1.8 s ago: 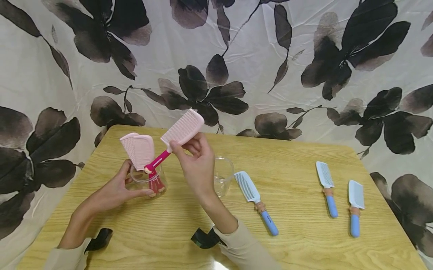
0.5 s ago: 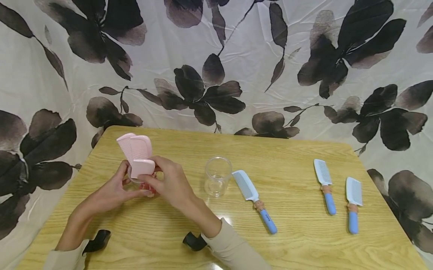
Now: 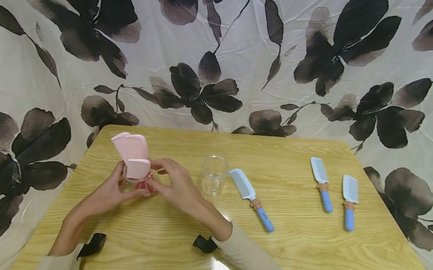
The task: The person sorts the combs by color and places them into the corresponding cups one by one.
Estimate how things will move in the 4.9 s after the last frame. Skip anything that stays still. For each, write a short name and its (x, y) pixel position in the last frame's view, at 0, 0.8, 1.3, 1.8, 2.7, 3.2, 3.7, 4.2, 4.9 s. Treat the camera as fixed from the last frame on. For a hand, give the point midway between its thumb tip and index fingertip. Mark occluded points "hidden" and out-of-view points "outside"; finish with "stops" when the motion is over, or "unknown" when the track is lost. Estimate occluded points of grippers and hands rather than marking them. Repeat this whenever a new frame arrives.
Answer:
left hand: (136, 174) (129, 181) (132, 198) (156, 202) (188, 193) (195, 181) (201, 175) (206, 173) (208, 171)
right hand: (143, 173) (161, 183) (175, 189) (192, 195) (218, 191) (229, 181) (233, 174) (237, 173) (239, 183)

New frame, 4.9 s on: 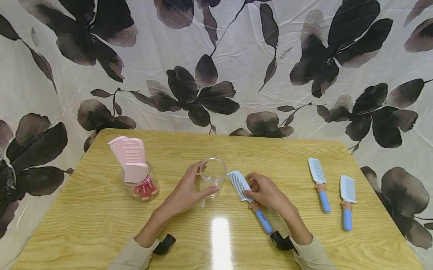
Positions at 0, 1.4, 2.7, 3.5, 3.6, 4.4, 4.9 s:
light blue comb: (250, 198) (253, 184) (268, 159) (273, 141) (271, 139) (238, 145) (224, 152)
right hand: (238, 184) (247, 173) (266, 153) (275, 137) (273, 136) (240, 140) (223, 146)

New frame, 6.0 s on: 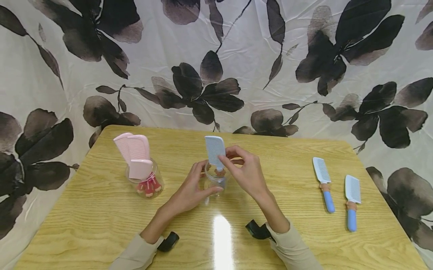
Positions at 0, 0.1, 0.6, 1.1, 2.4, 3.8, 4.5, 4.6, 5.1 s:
light blue comb: (219, 160) (219, 160) (211, 169) stops
light blue comb: (324, 182) (324, 182) (324, 182) (324, 182) hidden (324, 182) (325, 181) (325, 179) (323, 174)
right hand: (214, 156) (216, 154) (221, 152) (239, 153) (290, 155) (312, 172) (314, 174) (315, 174) (316, 164)

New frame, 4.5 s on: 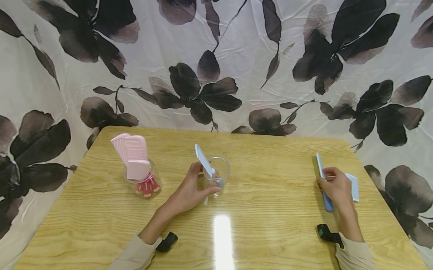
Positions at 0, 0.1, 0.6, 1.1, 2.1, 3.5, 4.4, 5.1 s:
light blue comb: (323, 180) (323, 178) (321, 173) (318, 165) (299, 151) (256, 133) (225, 149) (216, 158)
right hand: (313, 174) (313, 173) (314, 163) (314, 157) (296, 149) (254, 133) (224, 146) (212, 154)

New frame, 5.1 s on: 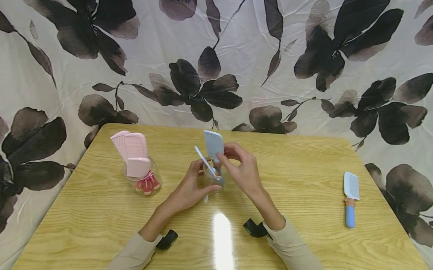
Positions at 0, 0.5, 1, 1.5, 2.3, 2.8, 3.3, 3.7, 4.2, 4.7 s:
right hand: (212, 152) (217, 155) (221, 155) (239, 153) (269, 156) (289, 159) (310, 163) (323, 166) (335, 171) (338, 180)

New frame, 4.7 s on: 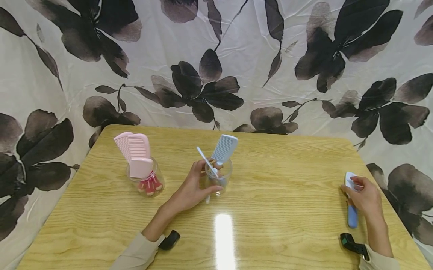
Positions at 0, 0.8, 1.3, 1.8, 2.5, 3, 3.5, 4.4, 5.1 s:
light blue comb: (353, 198) (356, 198) (344, 193) (330, 186) (314, 176) (304, 170) (293, 162) (274, 146) (256, 144)
right hand: (339, 181) (345, 186) (338, 182) (323, 175) (310, 166) (300, 161) (289, 154) (271, 138) (253, 138)

